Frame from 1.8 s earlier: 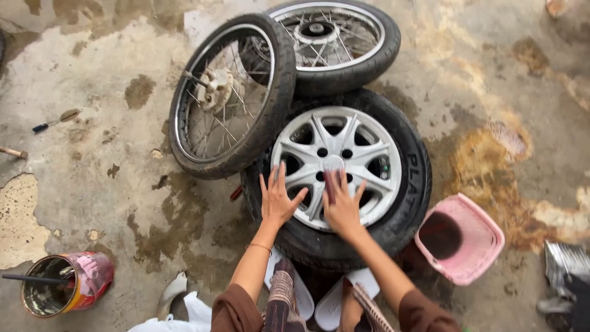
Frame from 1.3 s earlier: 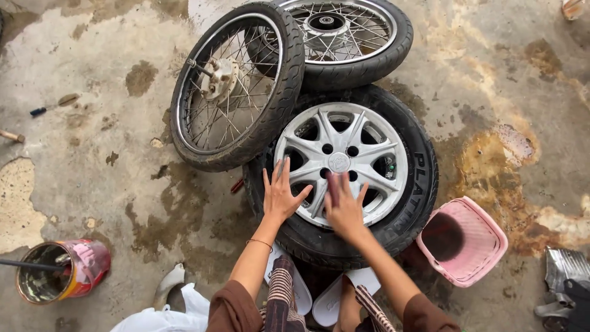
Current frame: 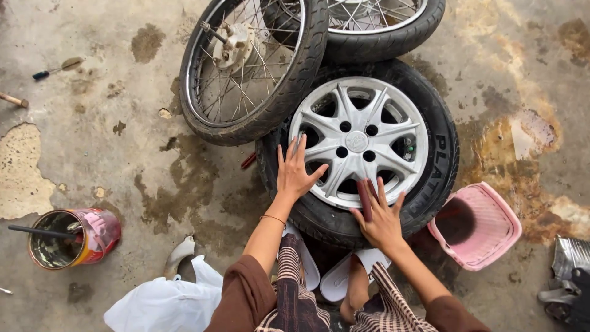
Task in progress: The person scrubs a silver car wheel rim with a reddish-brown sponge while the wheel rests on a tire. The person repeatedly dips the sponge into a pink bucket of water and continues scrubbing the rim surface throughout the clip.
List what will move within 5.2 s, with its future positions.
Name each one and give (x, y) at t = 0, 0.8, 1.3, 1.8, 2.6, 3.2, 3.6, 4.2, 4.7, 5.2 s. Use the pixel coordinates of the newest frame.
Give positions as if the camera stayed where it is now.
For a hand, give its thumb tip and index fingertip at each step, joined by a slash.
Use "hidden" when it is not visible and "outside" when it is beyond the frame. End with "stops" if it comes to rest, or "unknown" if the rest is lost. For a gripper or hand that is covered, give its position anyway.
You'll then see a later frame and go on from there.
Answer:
reddish-brown scrubbing sponge: (365, 198) (353, 151) (365, 207) (460, 213) (374, 188) (391, 202) (370, 166) (407, 175) (375, 154) (430, 173)
right hand: (350, 210)/(360, 183) (338, 158)/(352, 138) (359, 215)/(359, 203) (450, 209)/(461, 207) (366, 193)/(369, 175) (384, 212)/(385, 204) (359, 179)/(362, 156) (399, 188)/(399, 172) (369, 162)/(366, 144) (428, 178)/(425, 173)

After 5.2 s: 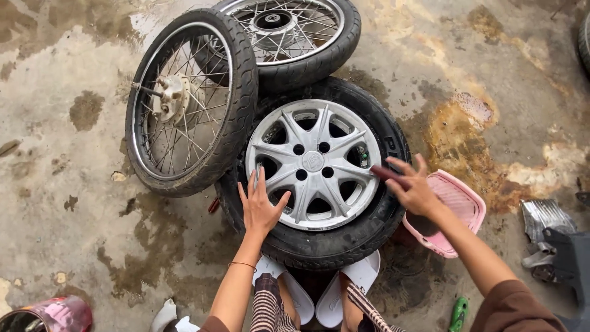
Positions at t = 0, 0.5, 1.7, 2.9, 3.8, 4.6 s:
reddish-brown scrubbing sponge: (388, 176) (363, 170) (364, 145) (339, 140) (335, 142) (325, 141)
right hand: (388, 181)/(384, 177) (362, 175)/(358, 172) (356, 148)/(363, 147) (340, 142)/(343, 146) (332, 149)/(332, 143) (324, 144)/(329, 151)

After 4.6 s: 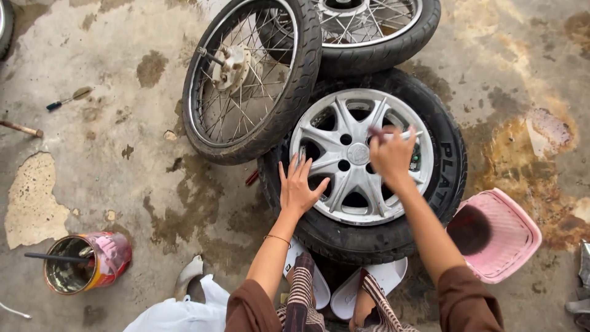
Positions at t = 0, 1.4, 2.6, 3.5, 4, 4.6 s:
reddish-brown scrubbing sponge: (378, 135) (367, 145) (352, 189) (479, 219) (426, 189) (416, 165)
right hand: (376, 138)/(379, 145) (377, 155)/(370, 146) (349, 197)/(348, 186) (475, 218)/(473, 222) (418, 198)/(422, 184) (415, 173)/(411, 163)

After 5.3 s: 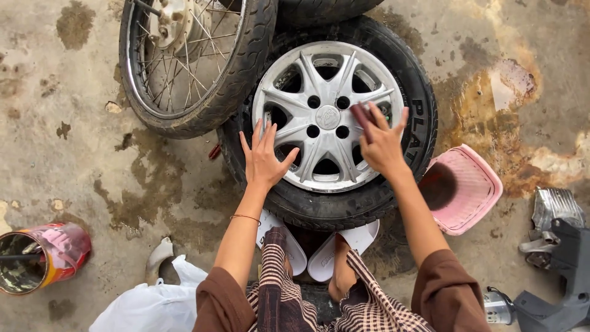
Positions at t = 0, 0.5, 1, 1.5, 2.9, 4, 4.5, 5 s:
reddish-brown scrubbing sponge: (362, 120) (374, 146) (391, 155) (342, 130) (346, 178) (324, 149) (337, 133) (344, 150)
right hand: (362, 133)/(358, 117) (379, 154)/(372, 144) (395, 166)/(389, 155) (346, 146)/(335, 123) (348, 188)/(337, 172) (324, 164)/(319, 137) (337, 149)/(334, 123) (346, 161)/(345, 158)

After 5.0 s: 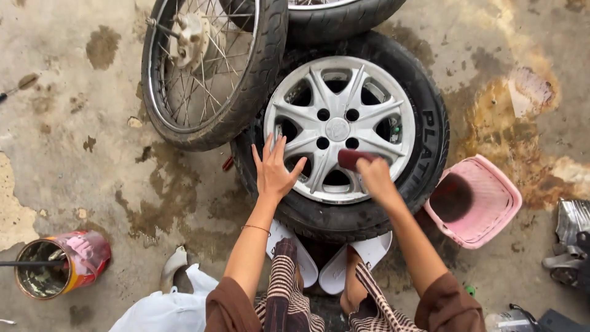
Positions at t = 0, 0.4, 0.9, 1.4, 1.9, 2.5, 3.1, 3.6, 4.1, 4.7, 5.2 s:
reddish-brown scrubbing sponge: (354, 160) (341, 132) (338, 179) (363, 142) (367, 156) (379, 170) (388, 173) (383, 169) (373, 172) (368, 175) (379, 158)
left hand: (309, 158)/(287, 137) (308, 157)/(287, 137) (309, 158)/(287, 137) (309, 154)/(296, 138) (345, 167)/(339, 163) (347, 164)/(341, 165) (346, 168)/(342, 169) (347, 163)/(356, 172) (353, 182)/(353, 174) (345, 167)/(345, 161) (338, 159)/(337, 149)
right hand: (355, 171)/(355, 168) (339, 144)/(347, 148) (341, 192)/(331, 171) (379, 141)/(373, 135) (384, 156)/(374, 149) (391, 180)/(378, 164) (397, 183)/(391, 171) (392, 183)/(392, 174) (369, 183)/(361, 161) (363, 175)/(356, 164) (373, 163)/(366, 156)

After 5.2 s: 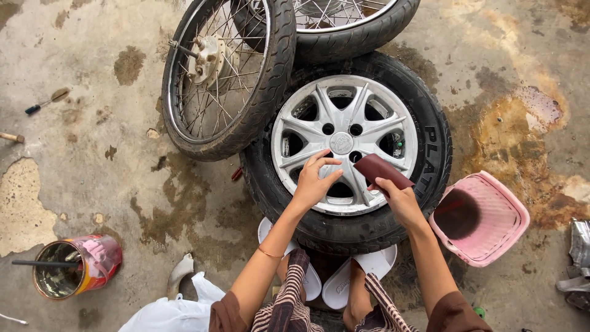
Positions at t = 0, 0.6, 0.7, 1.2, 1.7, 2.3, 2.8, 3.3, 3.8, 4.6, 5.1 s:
reddish-brown scrubbing sponge: (382, 173) (341, 177) (337, 175) (343, 138) (338, 154) (354, 142) (337, 183) (486, 199) (480, 197) (345, 189) (334, 134)
left hand: (342, 173)/(341, 163) (348, 174)/(336, 164) (343, 173)/(337, 163) (329, 160)/(318, 150) (352, 187)/(334, 154) (341, 196)/(318, 162) (330, 193)/(307, 161) (326, 194)/(306, 162) (329, 195)/(310, 162) (325, 191)/(305, 162) (324, 188)/(303, 160)
right hand: (376, 178)/(369, 171) (347, 188)/(337, 169) (346, 187)/(337, 166) (328, 146)/(341, 125) (327, 177)/(333, 146) (346, 155)/(351, 129) (329, 202)/(332, 178) (480, 198)/(480, 200) (469, 196)/(469, 206) (342, 196)/(343, 184) (342, 150)/(331, 127)

